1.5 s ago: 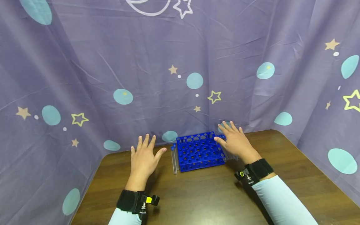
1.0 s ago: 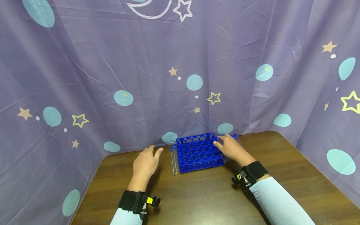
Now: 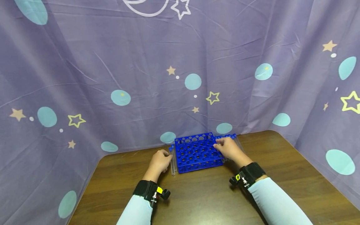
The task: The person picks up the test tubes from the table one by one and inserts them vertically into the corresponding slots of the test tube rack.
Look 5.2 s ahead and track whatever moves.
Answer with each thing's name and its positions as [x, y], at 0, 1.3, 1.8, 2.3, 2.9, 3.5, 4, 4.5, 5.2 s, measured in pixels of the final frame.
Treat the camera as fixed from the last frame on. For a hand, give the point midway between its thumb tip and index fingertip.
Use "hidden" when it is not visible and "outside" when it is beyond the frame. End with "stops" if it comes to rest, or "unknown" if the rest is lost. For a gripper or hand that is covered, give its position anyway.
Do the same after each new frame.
clear test tube with blue cap: [172, 162] [171, 162] [167, 157] [165, 145] [165, 133] [174, 131] [175, 137] stops
left hand: [166, 156] [166, 158] [162, 151] [160, 140] [162, 126] [170, 127] [171, 131] stops

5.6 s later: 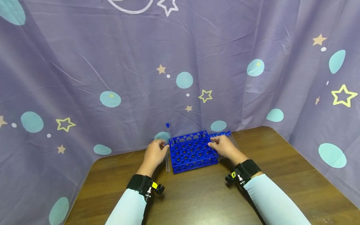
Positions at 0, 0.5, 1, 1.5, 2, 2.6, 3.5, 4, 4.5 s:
left hand: [164, 144] [169, 154] stops
right hand: [205, 142] [205, 142] [205, 142] [205, 142] [209, 138] [230, 135] [231, 142] stops

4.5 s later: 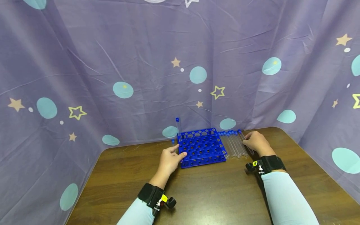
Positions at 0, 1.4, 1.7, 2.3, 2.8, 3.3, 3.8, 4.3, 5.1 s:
clear test tube with blue cap: [246, 142] [246, 131] [242, 126] [224, 121] [199, 121] [190, 122] [185, 127] stops
right hand: [241, 141] [242, 129] [238, 124] [221, 120] [195, 120] [185, 120] [182, 125] [182, 129] [183, 129]

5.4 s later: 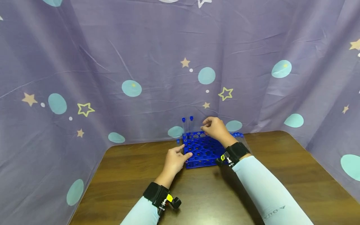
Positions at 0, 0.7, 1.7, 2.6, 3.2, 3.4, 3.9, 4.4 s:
clear test tube with blue cap: [247, 145] [247, 145] [247, 145] [250, 146] [251, 146] [251, 146] [252, 142] [251, 135]
right hand: [198, 127] [222, 129] [244, 140] [245, 145] [247, 145] [247, 145] [247, 141] [244, 133]

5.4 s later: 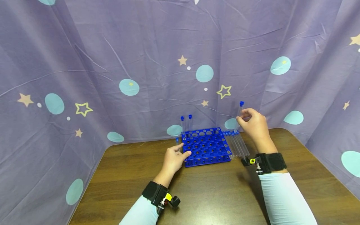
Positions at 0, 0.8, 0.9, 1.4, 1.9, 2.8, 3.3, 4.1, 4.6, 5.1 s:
clear test tube with blue cap: [238, 118] [221, 119] [218, 120] [202, 122] [198, 125] [197, 128] stops
right hand: [236, 115] [218, 118] [214, 119] [198, 118] [194, 121] [194, 126] [194, 127] [214, 128] [227, 130] [236, 135]

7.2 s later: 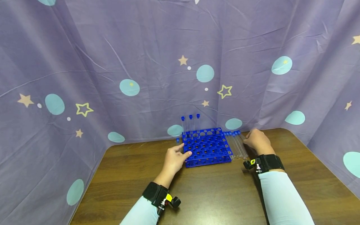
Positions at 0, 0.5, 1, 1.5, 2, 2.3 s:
clear test tube with blue cap: [245, 144] [248, 144] [248, 138] [242, 126] [237, 121] [230, 119]
right hand: [243, 143] [244, 144] [244, 139] [238, 125] [231, 119] [227, 120]

